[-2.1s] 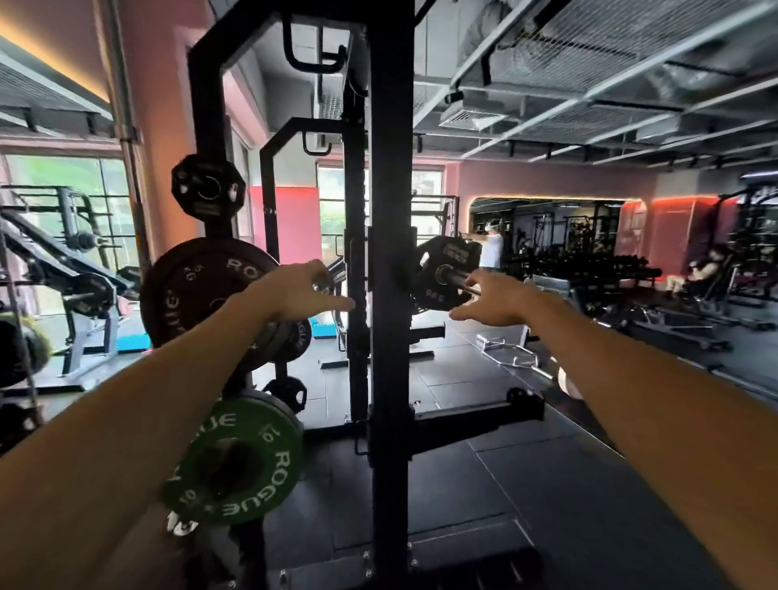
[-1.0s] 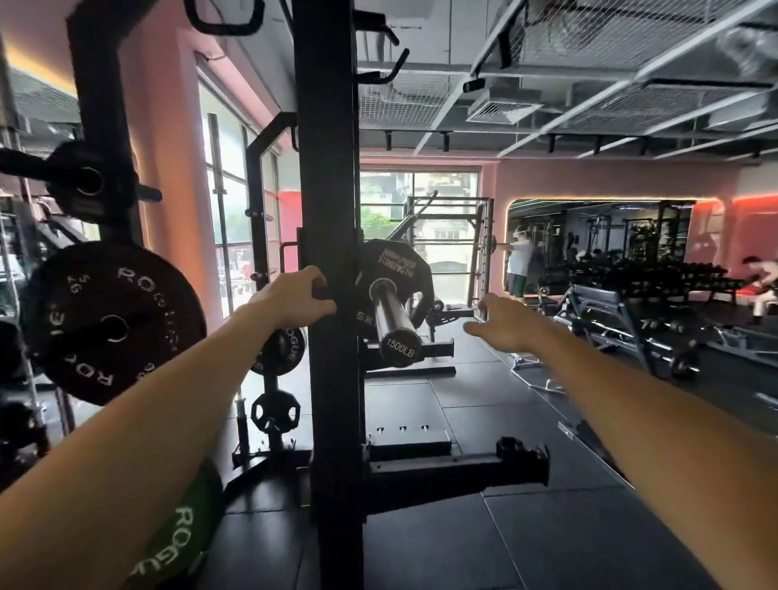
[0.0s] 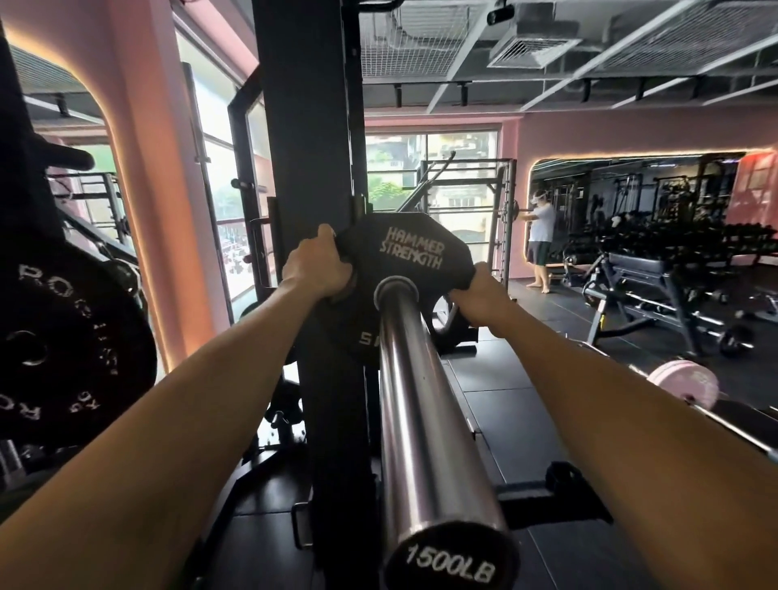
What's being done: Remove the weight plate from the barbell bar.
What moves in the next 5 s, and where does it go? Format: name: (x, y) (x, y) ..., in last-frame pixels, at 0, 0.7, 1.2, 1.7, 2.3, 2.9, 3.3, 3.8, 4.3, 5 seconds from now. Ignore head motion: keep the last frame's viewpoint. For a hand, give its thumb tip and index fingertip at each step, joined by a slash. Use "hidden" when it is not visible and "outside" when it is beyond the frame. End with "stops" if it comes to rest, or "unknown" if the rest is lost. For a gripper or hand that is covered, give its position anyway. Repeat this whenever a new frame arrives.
black 5 kg Hammer Strength weight plate: (396, 293) (419, 403) outside hidden outside outside outside outside (32, 352) (11, 355)
left hand: (345, 261)/(330, 245) (267, 364)/(274, 336) unknown
right hand: (449, 297)/(459, 286) (567, 392)/(568, 385) unknown

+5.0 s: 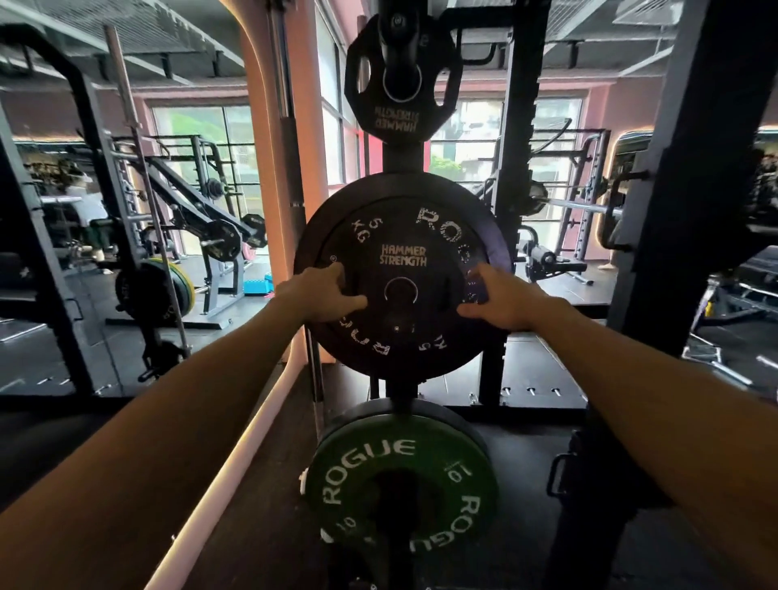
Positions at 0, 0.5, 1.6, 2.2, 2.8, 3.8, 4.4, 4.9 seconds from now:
left hand: (369, 301)/(342, 284) (408, 368)/(366, 349) unknown
right hand: (454, 312)/(469, 277) (554, 373)/(563, 321) unknown

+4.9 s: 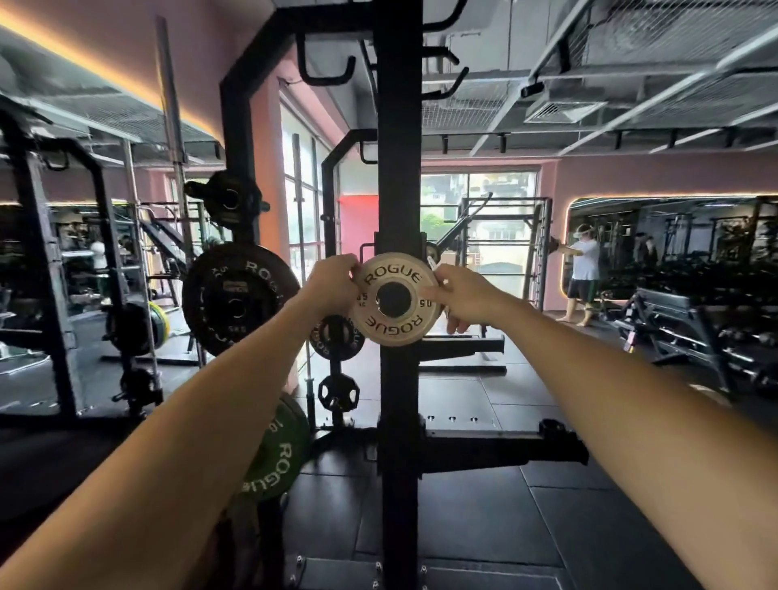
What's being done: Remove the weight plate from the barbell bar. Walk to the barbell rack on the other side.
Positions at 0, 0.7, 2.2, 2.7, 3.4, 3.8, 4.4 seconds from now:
small white Rogue weight plate: (394, 299) (83, 297) (181, 193) (218, 199) (223, 201) (222, 202) hidden
left hand: (355, 286)/(355, 275) (43, 280)/(59, 269) (167, 186)/(170, 179) (208, 190)/(204, 186) (220, 204)/(217, 200) (271, 263)/(273, 259) (296, 467)/(309, 465)
right hand: (417, 288)/(426, 293) (103, 289)/(133, 290) (194, 187)/(206, 190) (231, 193)/(243, 204) (238, 207)/(250, 207) (282, 262)/(298, 261) (315, 484)/(331, 501)

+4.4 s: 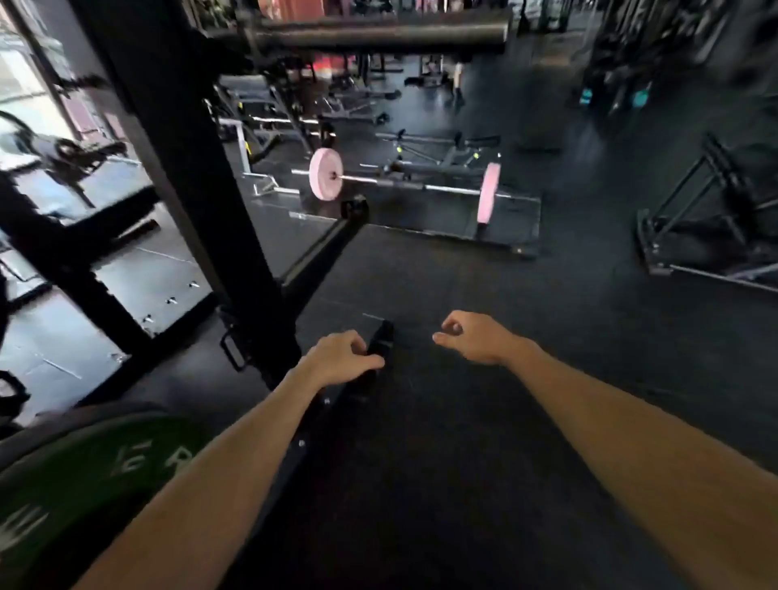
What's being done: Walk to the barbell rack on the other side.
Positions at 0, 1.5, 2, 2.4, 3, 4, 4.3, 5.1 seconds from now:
left hand: (395, 371)/(375, 364) (550, 391)/(538, 397) (566, 317)/(555, 324) (552, 275)/(545, 284) (489, 219)/(486, 226) (364, 175)/(365, 181) (334, 167)/(334, 174) (244, 159)/(245, 164)
right hand: (442, 348)/(452, 345) (646, 425)/(646, 435) (640, 324)/(644, 329) (616, 264)/(621, 272) (524, 206)/(525, 209) (389, 160)/(390, 161) (357, 156)/(358, 157) (269, 148)/(270, 149)

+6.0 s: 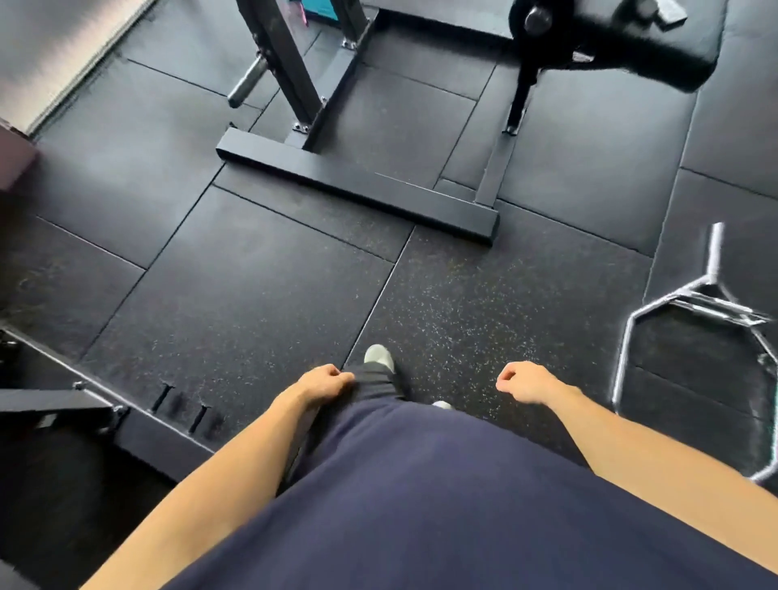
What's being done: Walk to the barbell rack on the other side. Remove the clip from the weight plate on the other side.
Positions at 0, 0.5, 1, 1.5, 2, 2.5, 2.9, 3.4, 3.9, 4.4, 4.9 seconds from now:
left hand: (353, 371)/(344, 383) (292, 214)/(290, 227) (243, 142)/(247, 161) (199, 126)/(205, 142) (128, 116)/(144, 130) (85, 115)/(100, 127) outside outside unknown
right hand: (495, 380)/(497, 382) (391, 182)/(392, 185) (312, 78)/(316, 83) (236, 55)/(242, 55) (117, 54)/(125, 57) (30, 75)/(37, 89) outside outside unknown

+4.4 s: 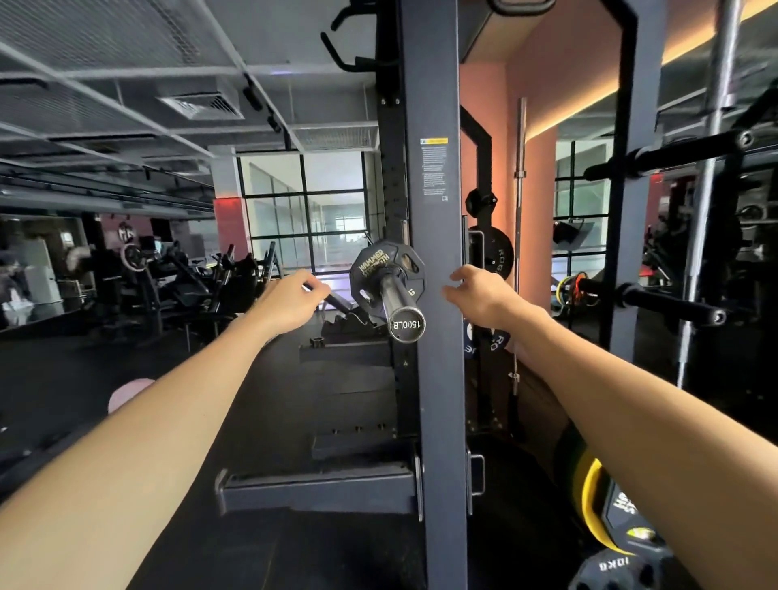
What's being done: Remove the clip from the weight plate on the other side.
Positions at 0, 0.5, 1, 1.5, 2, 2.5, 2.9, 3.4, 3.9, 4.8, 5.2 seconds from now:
black barbell collar clip: (389, 280) (389, 280) (391, 276) (389, 279) (390, 277) (391, 277) (390, 277) (391, 283) (397, 297) (327, 355) (235, 366)
left hand: (328, 281)/(326, 288) (348, 271)/(347, 286) (373, 272)/(374, 288) (369, 267)/(375, 275) (374, 267)/(369, 272) (388, 266)/(387, 276) (386, 275)/(381, 278) (389, 265)/(393, 279) (398, 274)/(395, 293) (330, 329)/(324, 334) (242, 390)/(221, 345)
right hand: (442, 284)/(452, 275) (424, 265)/(434, 284) (408, 274)/(414, 283) (412, 275)/(413, 286) (398, 259)/(411, 281) (391, 257)/(407, 279) (412, 267)/(411, 278) (410, 267)/(411, 286) (422, 277)/(420, 300) (370, 316)/(373, 356) (277, 342)/(282, 345)

